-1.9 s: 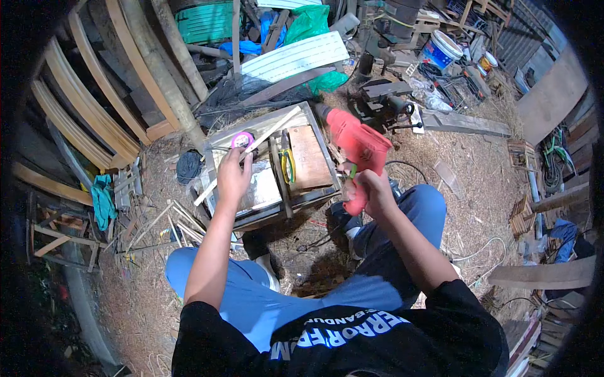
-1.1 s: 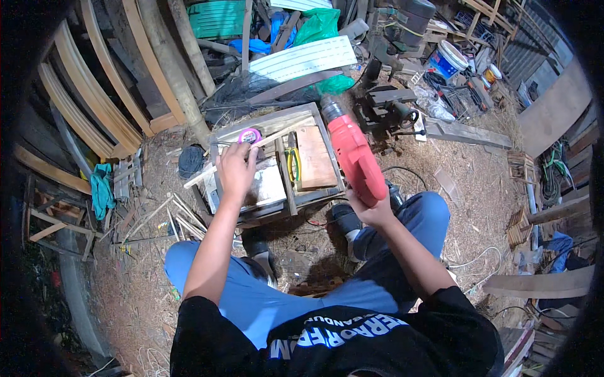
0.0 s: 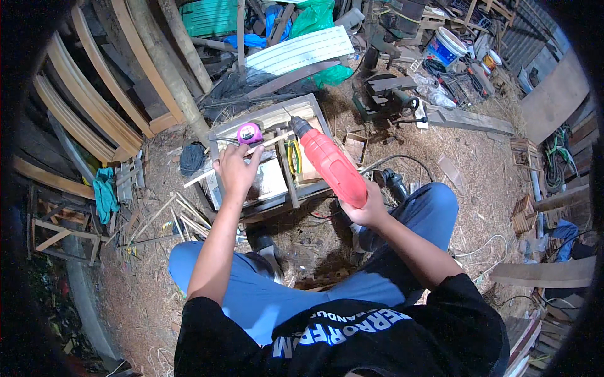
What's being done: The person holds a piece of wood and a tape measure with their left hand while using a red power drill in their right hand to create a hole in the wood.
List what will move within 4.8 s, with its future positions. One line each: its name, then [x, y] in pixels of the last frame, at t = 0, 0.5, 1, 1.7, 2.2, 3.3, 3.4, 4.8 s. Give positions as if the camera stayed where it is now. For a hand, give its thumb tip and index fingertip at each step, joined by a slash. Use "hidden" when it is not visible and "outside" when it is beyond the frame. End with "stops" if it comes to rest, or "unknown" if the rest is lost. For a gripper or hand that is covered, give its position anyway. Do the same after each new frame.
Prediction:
red power drill: [330, 164] [330, 164] [326, 170] [319, 181] stops
thin pale wooden strip: [245, 154] [245, 152] [252, 148] [263, 151] [266, 149] [267, 151] [267, 151] [273, 153]
left hand: [256, 149]/[248, 149] [252, 150]/[248, 148] [249, 150]/[249, 147] [262, 155]/[262, 148] [263, 153]/[262, 149] [265, 154]/[264, 156] [265, 154]/[264, 157] [273, 156]/[268, 153]
right hand: [338, 202]/[338, 179] [338, 199]/[337, 183] [336, 205]/[334, 188] [333, 211]/[330, 192] [331, 212]/[328, 195] stops

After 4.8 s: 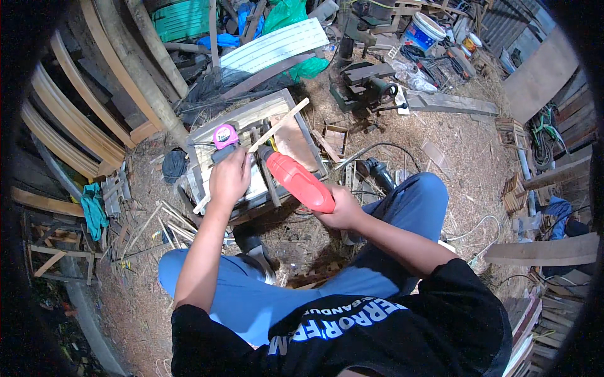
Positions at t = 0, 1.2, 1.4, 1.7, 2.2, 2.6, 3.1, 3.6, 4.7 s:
thin pale wooden strip: [249, 153] [245, 148] [247, 147] [240, 146] [242, 145] [246, 146] [227, 148] [231, 153] [233, 152]
left hand: [249, 156]/[244, 154] [243, 153]/[239, 151] [245, 153]/[241, 149] [238, 152]/[234, 148] [242, 150]/[237, 150] [244, 152]/[239, 152] [230, 149]/[225, 149] [232, 151]/[222, 160] [235, 152]/[230, 155]

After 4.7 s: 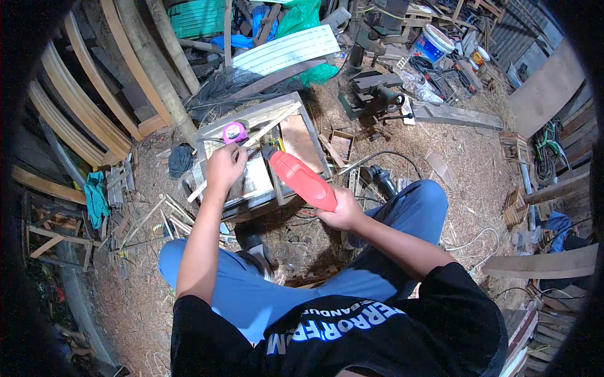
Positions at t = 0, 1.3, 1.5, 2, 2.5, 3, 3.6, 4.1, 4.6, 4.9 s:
right hand: [316, 210]/[312, 193] [318, 208]/[315, 194] [318, 208]/[317, 194] [318, 210]/[316, 196] [318, 208]/[316, 197] stops

